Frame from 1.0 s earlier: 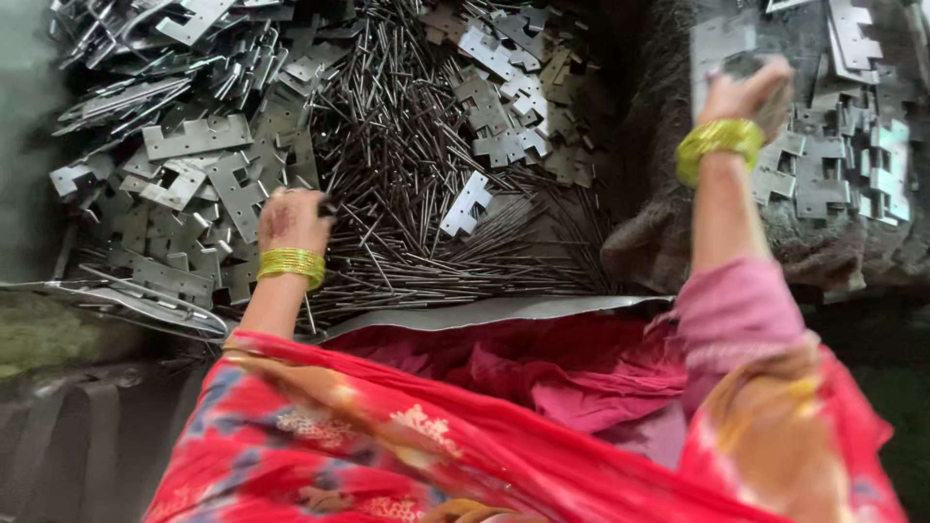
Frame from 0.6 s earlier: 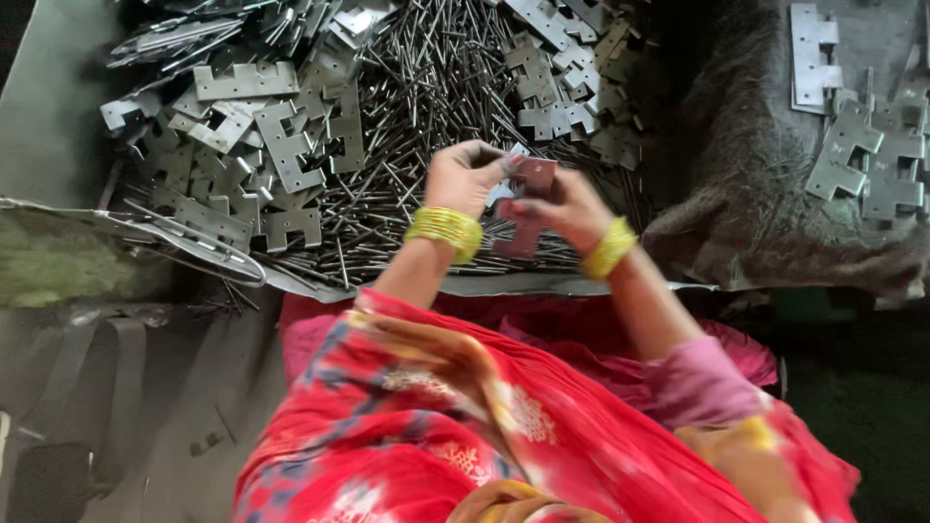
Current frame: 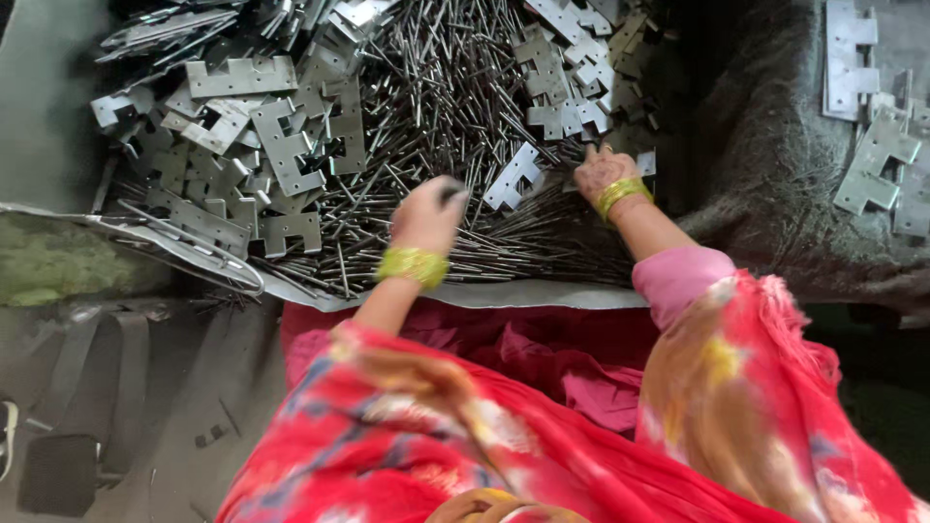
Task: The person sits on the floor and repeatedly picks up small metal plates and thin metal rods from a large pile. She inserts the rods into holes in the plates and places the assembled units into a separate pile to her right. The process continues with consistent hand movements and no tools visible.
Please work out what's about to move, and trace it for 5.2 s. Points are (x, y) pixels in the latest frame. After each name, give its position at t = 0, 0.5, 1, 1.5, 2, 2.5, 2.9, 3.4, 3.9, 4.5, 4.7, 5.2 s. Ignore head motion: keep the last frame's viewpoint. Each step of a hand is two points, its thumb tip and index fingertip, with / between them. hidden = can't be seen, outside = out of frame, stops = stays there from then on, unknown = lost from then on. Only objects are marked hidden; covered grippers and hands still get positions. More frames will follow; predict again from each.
notched metal hinge plate: (639, 164) (738, 137) (627, 230) (542, 228) (471, 272) (839, 18) (855, 56) stops
notched metal hinge plate: (513, 177) (508, 179) (504, 180) (523, 189) (466, 261) (834, 15) (849, 55) stops
thin metal rod: hidden (641, 164) (618, 220) (538, 212) hidden hidden hidden hidden hidden hidden hidden hidden
notched metal hinge plate: hidden hidden hidden hidden hidden hidden (522, 213) (580, 170) (626, 218) (614, 246) (611, 237) (544, 247)
thin metal rod: hidden hidden hidden hidden hidden hidden hidden hidden (621, 207) (614, 236) (610, 225) (552, 218)
notched metal hinge plate: hidden hidden hidden hidden hidden hidden hidden hidden hidden hidden (538, 159) (552, 241)
left hand: (459, 201)/(457, 199) (539, 185)/(529, 187) (551, 180)/(548, 179) (499, 183)/(493, 172) (456, 262)/(456, 246) (322, 194)/(317, 181) (497, 158)/(496, 158) (461, 185)/(457, 182) (533, 152)/(512, 149) (547, 164)/(518, 151) (551, 163)/(532, 165) (532, 226)/(528, 217)
right hand: (590, 173)/(593, 175) (684, 146)/(688, 140) (632, 197)/(625, 190) (575, 187)/(542, 188) (488, 238)/(485, 211) (819, 43)/(886, 35) (512, 217)/(505, 197) (602, 178)/(602, 179) (637, 192)/(619, 191) (616, 226)/(609, 219) (615, 221)/(605, 212) (592, 207)/(559, 203)

